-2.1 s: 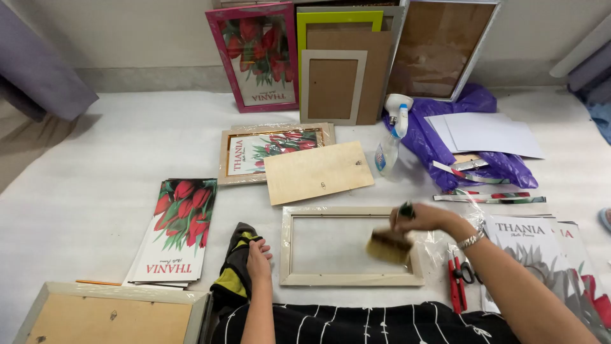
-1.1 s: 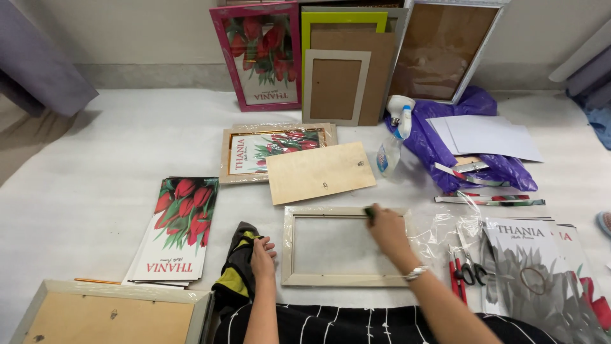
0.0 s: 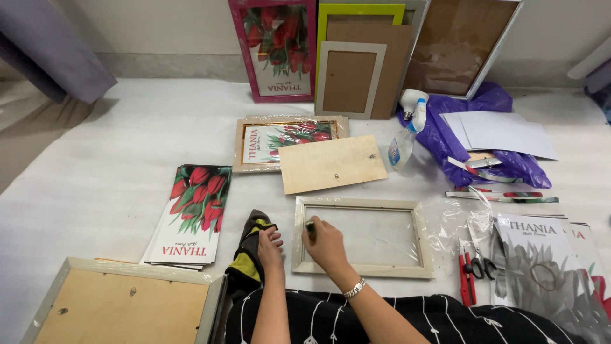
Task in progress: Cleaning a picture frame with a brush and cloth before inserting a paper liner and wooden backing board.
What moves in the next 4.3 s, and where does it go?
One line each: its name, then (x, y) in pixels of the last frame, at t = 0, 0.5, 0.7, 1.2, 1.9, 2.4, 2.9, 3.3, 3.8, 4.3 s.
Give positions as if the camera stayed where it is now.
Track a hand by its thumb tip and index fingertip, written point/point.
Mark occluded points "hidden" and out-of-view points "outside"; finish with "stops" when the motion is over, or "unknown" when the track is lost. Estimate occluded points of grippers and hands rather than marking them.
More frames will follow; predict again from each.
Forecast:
wide wooden paintbrush with green handle tip: (311, 229) (398, 240) (332, 239) (320, 248) (371, 185) (400, 190) (412, 191) (414, 190) (413, 195) (352, 243)
right hand: (305, 234)/(311, 226) (391, 246)/(400, 238) (327, 244)/(334, 237) (321, 231)/(321, 231) (372, 192)/(372, 187) (402, 198)/(400, 191) (417, 199)/(415, 193) (419, 200)/(415, 192) (419, 209)/(414, 201) (348, 249)/(355, 241)

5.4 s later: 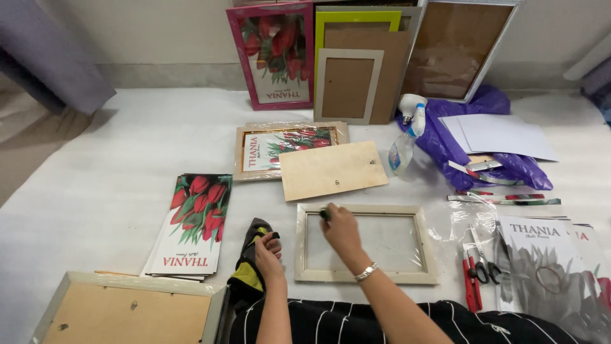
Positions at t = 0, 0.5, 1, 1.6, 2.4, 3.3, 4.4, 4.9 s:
wide wooden paintbrush with green handle tip: (327, 215) (403, 247) (323, 256) (456, 244) (446, 169) (450, 176) stops
clear spray bottle with blue and white nozzle: (404, 146) (404, 146) (404, 146) (404, 146) (404, 146) (404, 147) (429, 270) (424, 212)
left hand: (256, 240)/(275, 233) (259, 242)/(274, 235) (256, 246)/(269, 238) (266, 244)/(277, 242) (295, 252)/(287, 249) (298, 248)/(286, 245) (304, 247)/(288, 245) (301, 255)/(288, 243)
right hand: (325, 220)/(328, 214) (406, 242)/(406, 239) (317, 257)/(319, 249) (434, 242)/(434, 235) (441, 193)/(431, 185) (406, 133)/(419, 126) (394, 248)/(404, 256) (418, 183)/(424, 170)

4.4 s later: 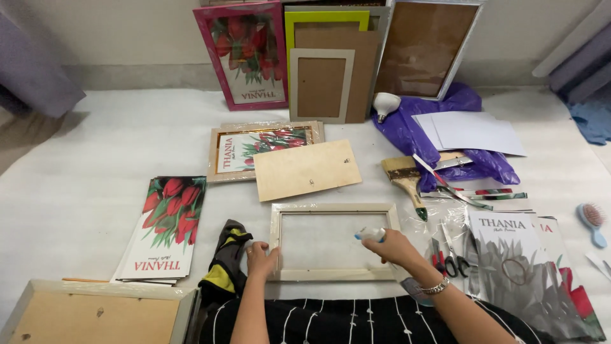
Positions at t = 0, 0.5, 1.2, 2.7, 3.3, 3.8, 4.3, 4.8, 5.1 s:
clear spray bottle with blue and white nozzle: (399, 266) (393, 210) (382, 151) stops
black and yellow cloth: (224, 264) (224, 264) (224, 264) (278, 252) (279, 248) (287, 263) (297, 268) (311, 250) (323, 261)
left hand: (280, 248)/(266, 247) (278, 256)/(265, 245) (280, 257)/(267, 246) (301, 229)/(297, 220) (302, 229)/(303, 214) (317, 254)/(326, 247) (330, 270)/(343, 260) (340, 236)/(346, 219) (351, 258)/(360, 250)
right hand: (363, 246)/(374, 253) (384, 182)/(391, 169) (397, 153)/(413, 127) (393, 252)/(399, 239) (396, 255)/(403, 236) (397, 253)/(398, 237) (397, 252)/(398, 239) (401, 255)/(400, 240) (402, 254)/(399, 239)

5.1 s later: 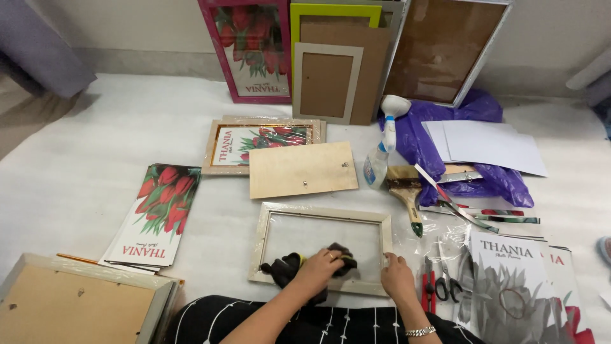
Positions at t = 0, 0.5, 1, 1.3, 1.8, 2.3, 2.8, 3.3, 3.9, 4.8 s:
black and yellow cloth: (305, 268) (314, 274) (331, 250) (326, 265) (328, 259) (337, 242) (328, 253) (323, 271) (317, 260) (299, 260)
left hand: (329, 270)/(340, 263) (344, 281)/(353, 275) (368, 247)/(370, 237) (366, 273)/(375, 264) (366, 277)/(368, 270) (377, 236)/(379, 228) (368, 258)/(375, 250) (363, 286)/(372, 280) (351, 270)/(364, 264) (326, 261)/(340, 246)

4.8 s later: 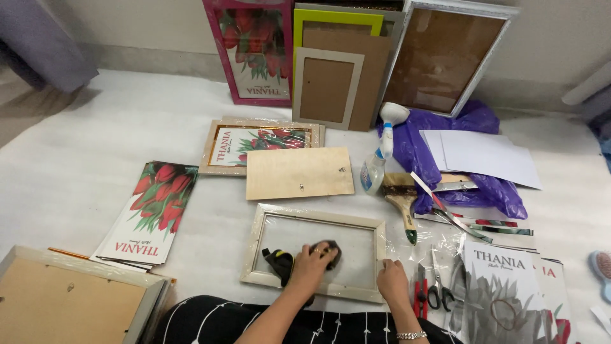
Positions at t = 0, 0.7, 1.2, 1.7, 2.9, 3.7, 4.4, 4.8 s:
black and yellow cloth: (294, 264) (288, 271) (274, 293) (257, 263) (258, 254) (268, 251) (296, 260) (284, 264)
left hand: (321, 265)/(336, 251) (313, 253)/(315, 241) (300, 280)/(299, 272) (282, 246)/(287, 238) (278, 230)/(272, 222) (286, 228)/(277, 220) (322, 240)/(320, 235) (301, 244)/(299, 233)

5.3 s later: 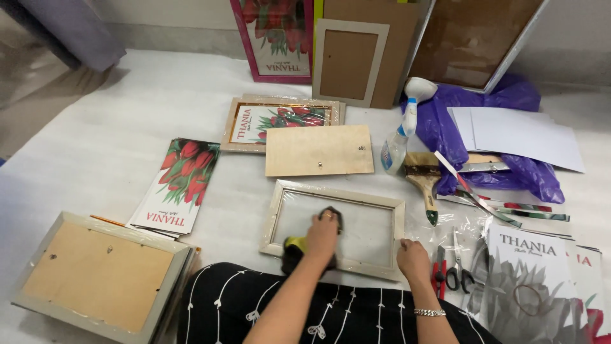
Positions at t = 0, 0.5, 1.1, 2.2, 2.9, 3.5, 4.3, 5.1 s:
black and yellow cloth: (306, 245) (330, 254) (253, 246) (266, 242) (284, 243) (345, 254) (339, 249) (319, 241)
left hand: (330, 227)/(333, 218) (362, 241)/(360, 235) (281, 228)/(283, 225) (294, 230)/(297, 231) (317, 228)/(319, 233) (381, 244)/(383, 247) (371, 231)/(367, 225) (349, 217)/(344, 213)

